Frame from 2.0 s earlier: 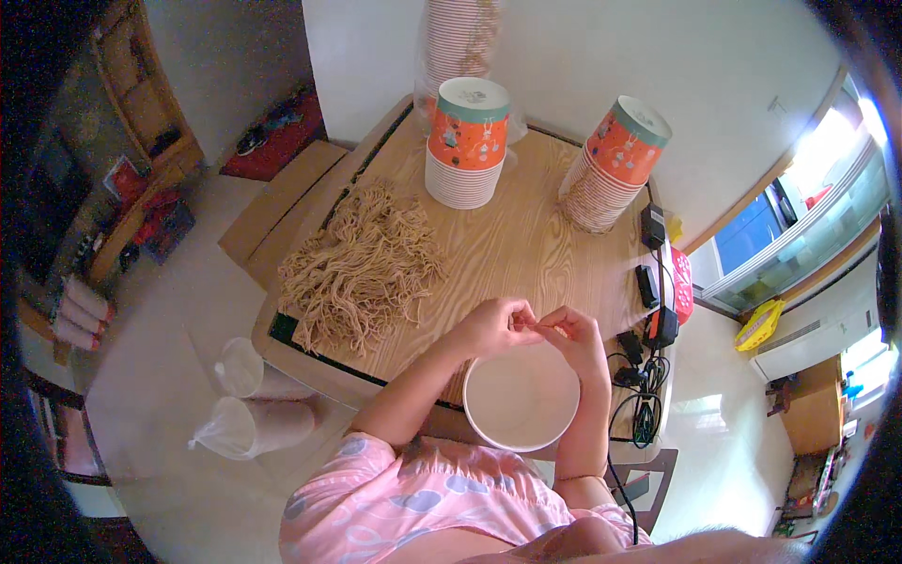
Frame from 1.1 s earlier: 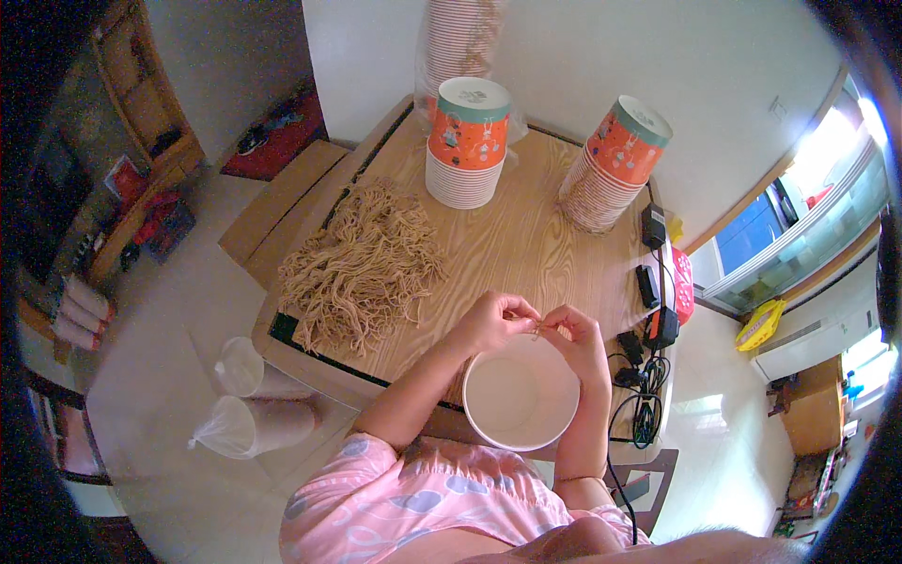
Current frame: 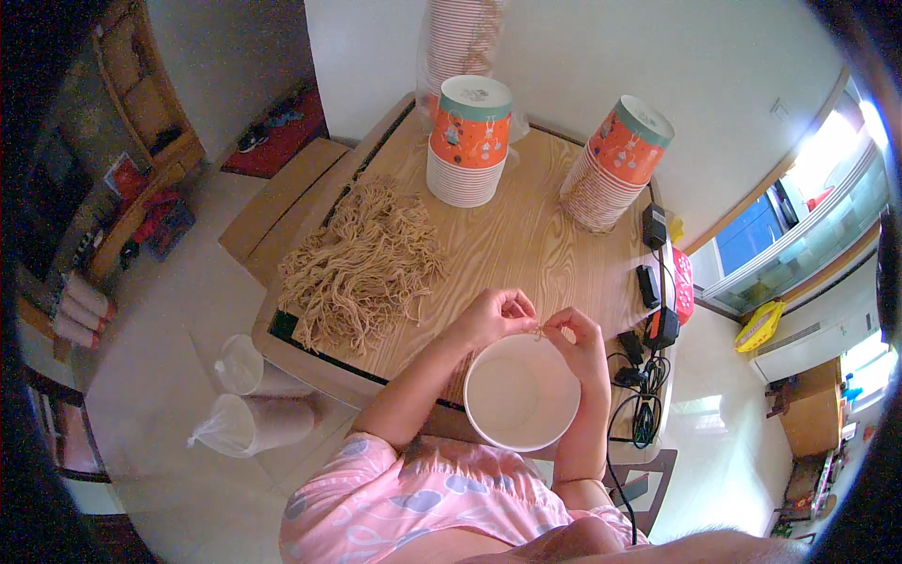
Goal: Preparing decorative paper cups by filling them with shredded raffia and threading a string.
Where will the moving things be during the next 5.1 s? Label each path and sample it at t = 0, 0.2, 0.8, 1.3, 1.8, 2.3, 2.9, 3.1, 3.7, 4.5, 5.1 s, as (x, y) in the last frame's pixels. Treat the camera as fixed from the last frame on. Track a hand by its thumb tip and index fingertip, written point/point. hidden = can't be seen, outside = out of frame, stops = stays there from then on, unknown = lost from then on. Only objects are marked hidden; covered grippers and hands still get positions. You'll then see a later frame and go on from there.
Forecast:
tan raffia string: (540, 330) (545, 329) (547, 328) (540, 323) (538, 322) (537, 320) (531, 312) (533, 311) (536, 317) stops
left hand: (534, 322)/(530, 317) (539, 336)/(536, 329) (539, 331)/(536, 326) (539, 315)/(535, 316) (537, 316)/(533, 318) (539, 311)/(541, 309) (538, 299)/(534, 304) (536, 305)/(531, 309) stops
right hand: (548, 332)/(550, 330) (550, 332)/(550, 327) (556, 322)/(561, 317) (546, 323)/(541, 322) (541, 319)/(535, 318) (545, 310)/(544, 316) (533, 348)/(532, 318) (534, 345)/(539, 318) (542, 317)/(544, 316) stops

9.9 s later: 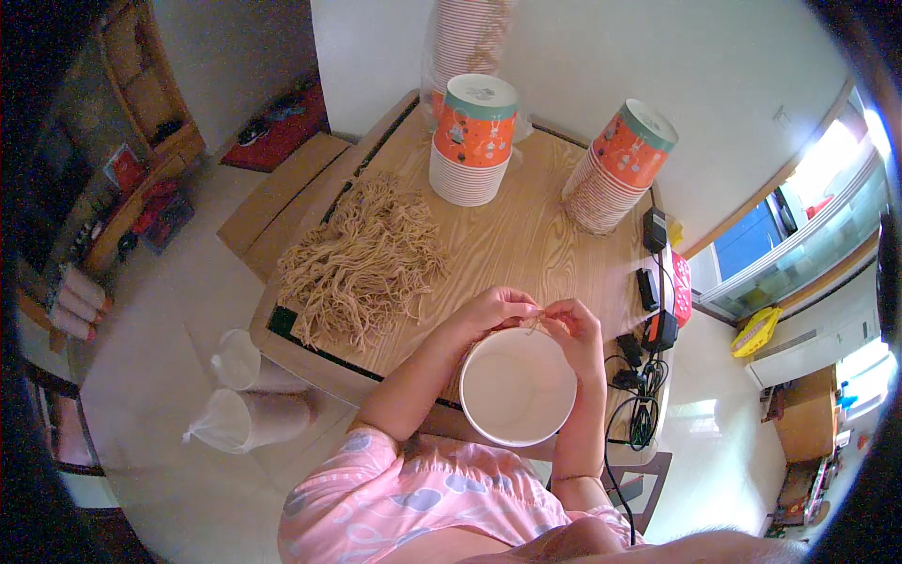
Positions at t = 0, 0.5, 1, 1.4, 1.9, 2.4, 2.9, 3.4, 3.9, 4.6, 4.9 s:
orange paper cup with white interior: (517, 386) (519, 386) (514, 408) (510, 435) (517, 438) (509, 433) stops
tan raffia string: (537, 319) (542, 310) (540, 331) (532, 365) (529, 367) (526, 363) (527, 364) (525, 372) (533, 365) stops
left hand: (534, 311)/(537, 316) (540, 314)/(539, 311) (536, 334)/(536, 335) (527, 365)/(531, 363) (523, 365)/(526, 363) (518, 354)/(520, 352) (519, 362)/(523, 357) (512, 372)/(515, 365) (518, 361)/(516, 359) stops
right hand: (547, 322)/(548, 313) (551, 310)/(553, 305) (530, 348)/(536, 334) (525, 381)/(532, 374) (535, 375)/(536, 372) (533, 372)/(536, 365) (533, 373)/(534, 370) (538, 377)/(540, 375) (545, 372)/(552, 369) (539, 371)/(537, 368) (540, 370)/(539, 368)

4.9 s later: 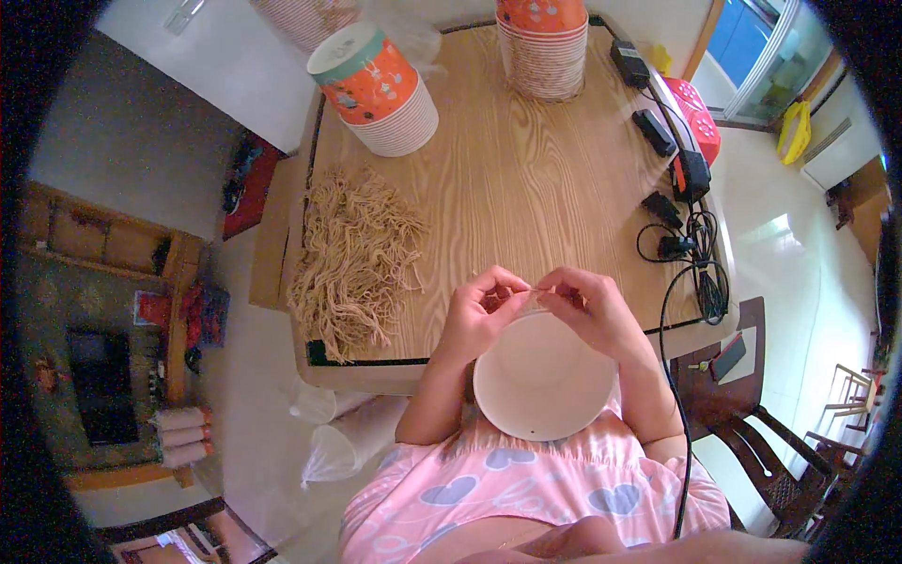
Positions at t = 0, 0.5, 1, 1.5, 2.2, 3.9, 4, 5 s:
left hand: (524, 298)/(523, 292) (521, 292)/(520, 284) (527, 282)/(526, 280) (526, 281)/(524, 282) (526, 287)/(522, 287) (524, 288)/(524, 279) (524, 288)/(524, 280) (524, 272)/(519, 269)

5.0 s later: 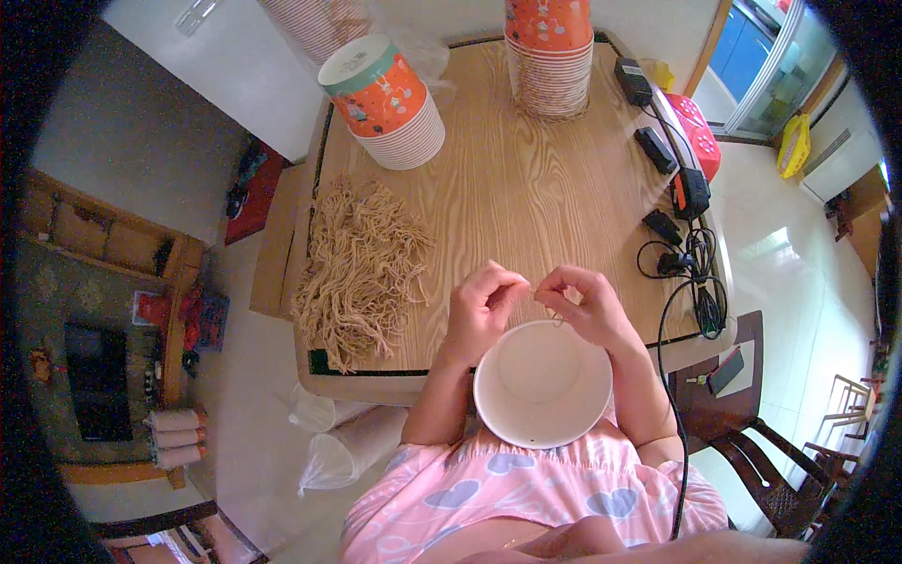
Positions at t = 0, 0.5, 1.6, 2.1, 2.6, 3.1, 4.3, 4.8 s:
tan raffia string: (538, 296) (537, 283) (538, 283) (543, 282) (525, 277) (537, 295) (546, 339) (564, 345)
left hand: (526, 287)/(522, 284) (520, 287)/(518, 276) (525, 267)/(525, 261) (523, 271)/(522, 267) (500, 253)/(496, 252) (536, 302)/(543, 277) (542, 325)/(540, 319) (555, 329)/(551, 325)
right hand: (541, 297)/(542, 296) (542, 288)/(540, 292) (535, 267)/(530, 279) (545, 266)/(541, 273) (546, 299)/(549, 309) (546, 300)/(548, 305) (555, 358)/(558, 358) (567, 341)/(564, 343)

